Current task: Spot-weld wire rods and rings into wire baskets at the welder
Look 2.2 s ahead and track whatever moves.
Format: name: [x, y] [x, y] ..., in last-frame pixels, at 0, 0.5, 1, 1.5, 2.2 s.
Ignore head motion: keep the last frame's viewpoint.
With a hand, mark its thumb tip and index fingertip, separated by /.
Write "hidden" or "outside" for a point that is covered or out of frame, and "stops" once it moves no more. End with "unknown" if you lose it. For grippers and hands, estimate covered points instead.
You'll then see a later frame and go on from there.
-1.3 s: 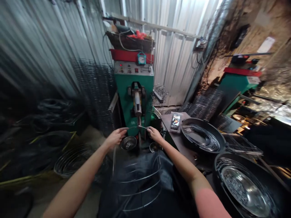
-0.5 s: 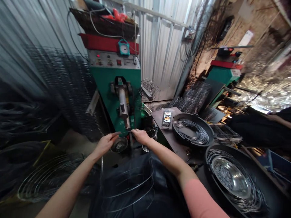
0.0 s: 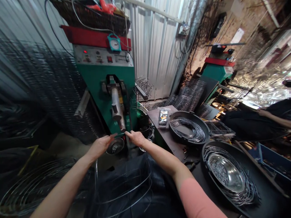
wire basket with curved rods: [122, 177] [128, 176] [129, 170] [130, 169] [125, 172]
left hand: [114, 139]/[118, 135] [115, 135]/[118, 133] [115, 133]/[119, 131] stops
right hand: [130, 137]/[125, 133] [131, 134]/[127, 132] [131, 130]/[127, 129] [129, 129]/[127, 129] [128, 129]/[128, 130]

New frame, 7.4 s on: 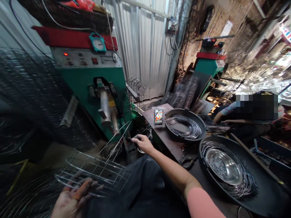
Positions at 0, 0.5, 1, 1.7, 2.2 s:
left hand: [95, 188]/[84, 179] [97, 179]/[89, 172] [94, 179]/[89, 171] [92, 172]/[88, 167] [94, 169]/[90, 166]
right hand: [131, 140]/[133, 143] [125, 141]/[127, 144] [121, 139]/[124, 143] [117, 137]/[119, 140] [116, 134]/[119, 138]

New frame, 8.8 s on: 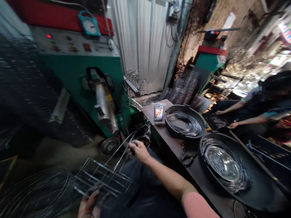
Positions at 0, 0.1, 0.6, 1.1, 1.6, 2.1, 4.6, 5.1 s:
wire basket with curved rods: [105, 177] [109, 176] [104, 178] [105, 172] [103, 164] [99, 162] hidden hidden
wire basket frame: hidden hidden hidden hidden hidden hidden [26, 200] [65, 193]
left hand: [99, 190]/[97, 191] [99, 190]/[97, 189] [91, 188]/[93, 185] [91, 182]/[95, 179] [92, 171]/[95, 169] [97, 169]/[93, 171] [63, 189]/[53, 196] unknown
right hand: [129, 143]/[130, 147] [129, 143]/[130, 147] [122, 140]/[125, 145] [116, 135]/[120, 139] [115, 131]/[119, 134] [117, 149]/[119, 149] [145, 148]/[144, 148] [146, 149]/[145, 148]

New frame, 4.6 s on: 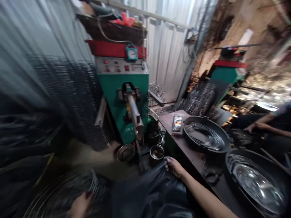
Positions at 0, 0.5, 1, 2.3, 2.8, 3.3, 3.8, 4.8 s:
wire basket frame: [68, 194] [102, 193] [145, 192] hidden hidden [153, 178] [147, 188] [139, 169]
bunch of curved wire rods: hidden hidden hidden [207, 133] [219, 128] [247, 118] [184, 140] [156, 171]
right hand: [167, 159]/[166, 159] [169, 159]/[166, 159] [177, 171]/[166, 173] [219, 141]/[218, 142] unknown

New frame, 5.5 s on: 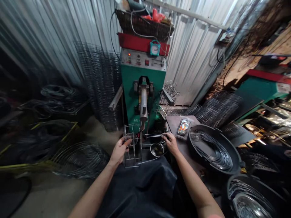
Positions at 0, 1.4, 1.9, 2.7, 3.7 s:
wire basket frame: [133, 145] [136, 143] [137, 140] [136, 137] [135, 140]
bunch of curved wire rods: [154, 139] [154, 134] [154, 134] [150, 131] [149, 132]
left hand: [132, 140]/[131, 138] [136, 133]/[134, 134] [136, 133]/[135, 133] [136, 129]/[134, 130] [136, 127]/[134, 128]
right hand: [162, 136]/[161, 136] [164, 130]/[162, 127] [157, 134]/[157, 135] [154, 129]/[153, 131] [154, 128]/[153, 129]

